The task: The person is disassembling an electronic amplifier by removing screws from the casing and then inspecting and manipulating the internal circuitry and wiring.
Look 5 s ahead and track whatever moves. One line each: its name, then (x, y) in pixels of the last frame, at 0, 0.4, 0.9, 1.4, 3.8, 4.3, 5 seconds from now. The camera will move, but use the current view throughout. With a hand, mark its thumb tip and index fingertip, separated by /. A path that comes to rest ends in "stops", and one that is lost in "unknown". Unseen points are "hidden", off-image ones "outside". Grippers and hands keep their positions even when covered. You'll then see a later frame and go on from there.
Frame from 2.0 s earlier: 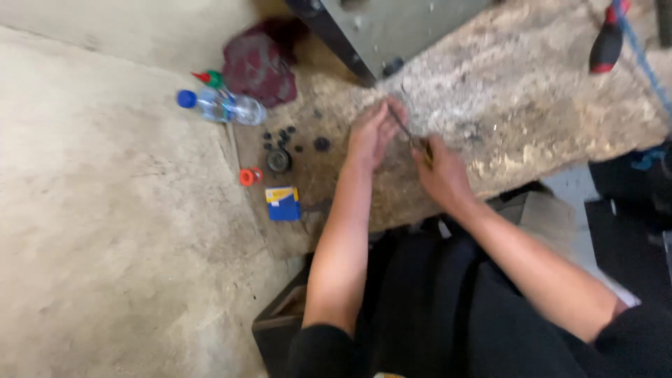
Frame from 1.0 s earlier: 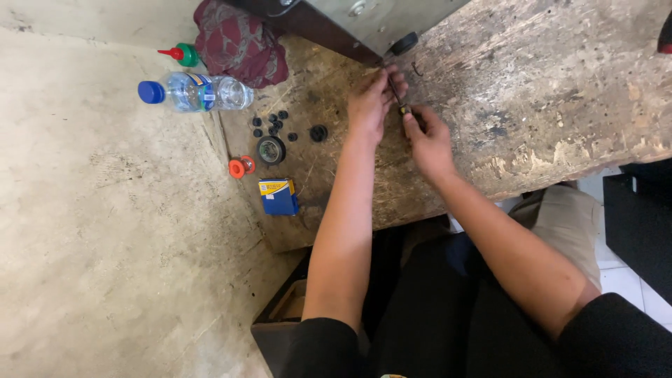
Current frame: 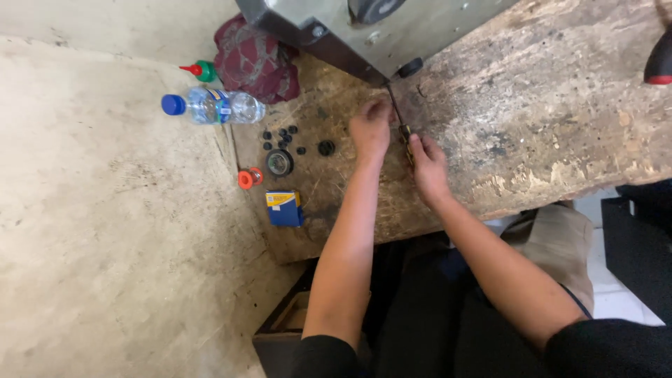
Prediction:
open amplifier chassis: (373, 26) (377, 3) (381, 11) (389, 5) outside outside outside
left hand: (392, 100)/(387, 98) (396, 58)/(362, 32) (400, 58)/(361, 27) (401, 64)/(350, 35) outside (229, 28)/outside outside
right hand: (415, 136)/(411, 149) (409, 135)/(413, 137) (411, 129)/(405, 141) (411, 121)/(404, 139) (417, 115)/(421, 142) outside outside

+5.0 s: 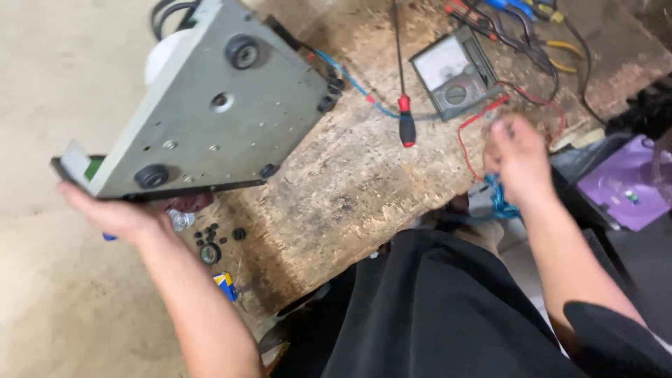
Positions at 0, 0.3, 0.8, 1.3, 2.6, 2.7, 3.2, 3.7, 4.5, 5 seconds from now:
open amplifier chassis: (205, 116) (216, 126) (292, 170) (331, 199) (339, 190) (339, 190) (313, 189) stops
blue audio cable: (499, 194) (432, 97) (408, 119) (490, 196) (434, 159) (439, 160) (435, 162) (441, 168) (344, 222) (352, 223)
left hand: (63, 188)/(66, 164) (81, 219)/(97, 206) (172, 296)/(178, 264) (255, 313)/(268, 286) (311, 270)/(329, 264) (313, 273)/(329, 267) (292, 274)/(299, 269) (259, 288)/(260, 289) (332, 245)/(337, 235) (322, 246)/(326, 234)
right hand: (496, 125)/(496, 135) outside (355, 132)/(370, 98) (459, 189)/(468, 201) (440, 199)/(450, 190) (437, 203)/(454, 186) (402, 220)/(423, 206) (411, 123)/(414, 139) (355, 112)/(355, 111) (357, 119)/(357, 118)

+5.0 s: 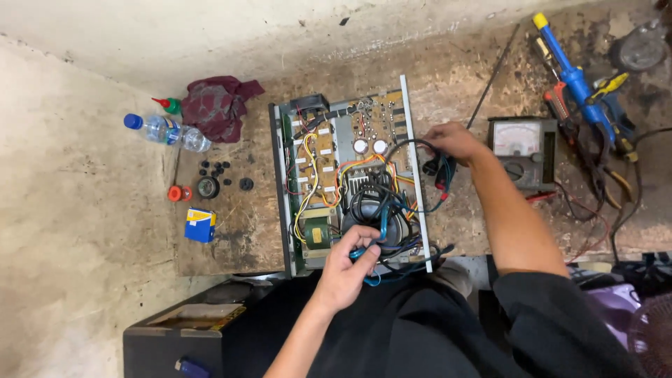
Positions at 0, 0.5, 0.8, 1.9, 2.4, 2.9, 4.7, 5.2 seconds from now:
blue audio cable: (380, 233) (490, 172) (167, 142) outside outside outside hidden hidden
left hand: (376, 248)/(382, 238) (479, 203)/(484, 164) (55, 184)/(39, 118) outside outside (41, 283)/(15, 288) (248, 129)/(234, 129) (274, 202)/(263, 192)
right hand: (428, 143)/(428, 142) (517, 158)/(508, 112) (269, 149)/(257, 124) outside unknown

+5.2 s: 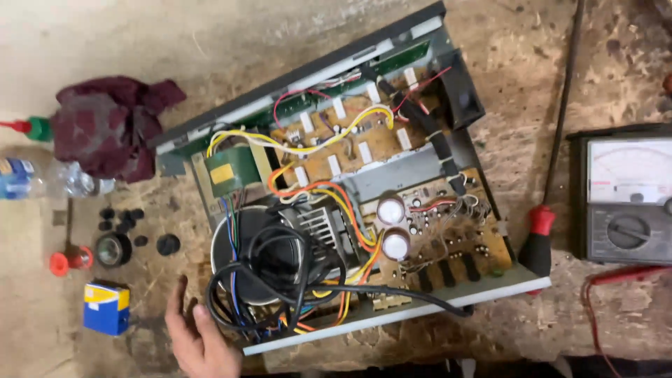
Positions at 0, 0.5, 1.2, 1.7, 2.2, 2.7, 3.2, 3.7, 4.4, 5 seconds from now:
black power cord: (275, 273) (275, 273) (275, 273) (275, 273) (266, 255) (280, 247) (291, 229) (295, 230) (300, 220) (298, 220)
orange and yellow wire harness: (331, 191) (331, 191) (331, 191) (331, 191) (331, 191) (331, 191) (344, 188) (320, 213) (336, 199) (337, 201)
left hand: (198, 311)/(181, 287) (204, 318)/(187, 296) (174, 376)/(161, 364) (160, 358)/(147, 343) (382, 325)/(358, 322) (350, 345)/(335, 336) outside outside/(379, 375) outside/(385, 374) (382, 368)/(391, 349)

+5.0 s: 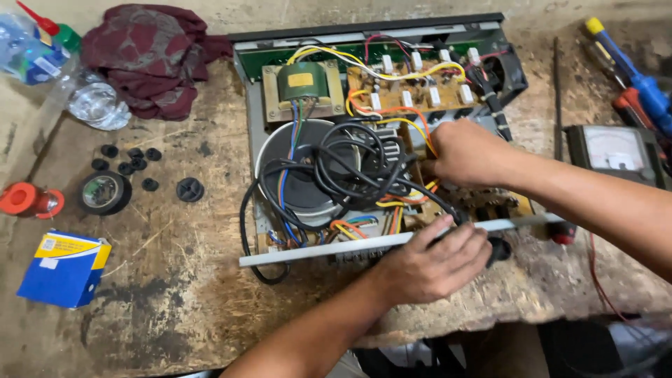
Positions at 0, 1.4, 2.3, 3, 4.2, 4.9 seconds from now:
orange and yellow wire harness: (420, 121) (395, 38) (426, 113) stops
left hand: (484, 265)/(488, 248) (490, 267)/(488, 260) (485, 252)/(485, 246) (475, 249)/(480, 247) (432, 210)/(397, 227) (432, 215)/(414, 210)
right hand: (424, 168)/(445, 170) outside (499, 149)/(492, 135) (443, 178)/(437, 162) (452, 175)/(454, 174) (468, 201)/(455, 189)

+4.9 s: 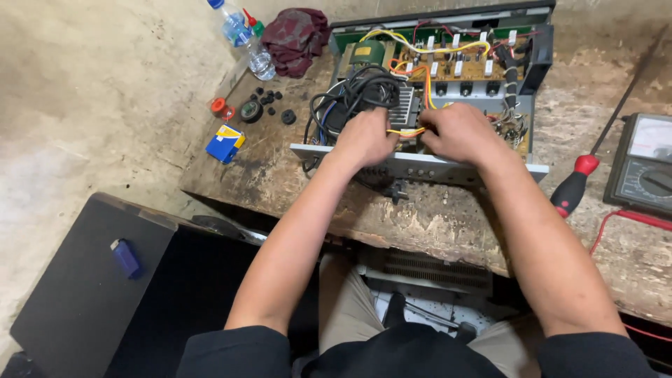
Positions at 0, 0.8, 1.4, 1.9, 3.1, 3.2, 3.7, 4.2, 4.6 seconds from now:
left hand: (393, 135)/(385, 132) (408, 138)/(398, 139) (400, 134)/(393, 133) (408, 135)/(400, 134) (407, 135)/(395, 138) (410, 130)/(402, 130) (400, 122)/(390, 145) (397, 120)/(392, 140) (399, 121)/(394, 141)
right hand: (426, 134)/(425, 128) (419, 117)/(430, 125) (427, 122)/(438, 126) (424, 122)/(436, 126) (579, 135)/(577, 124) (660, 164)/outside outside outside (634, 176)/(669, 134)

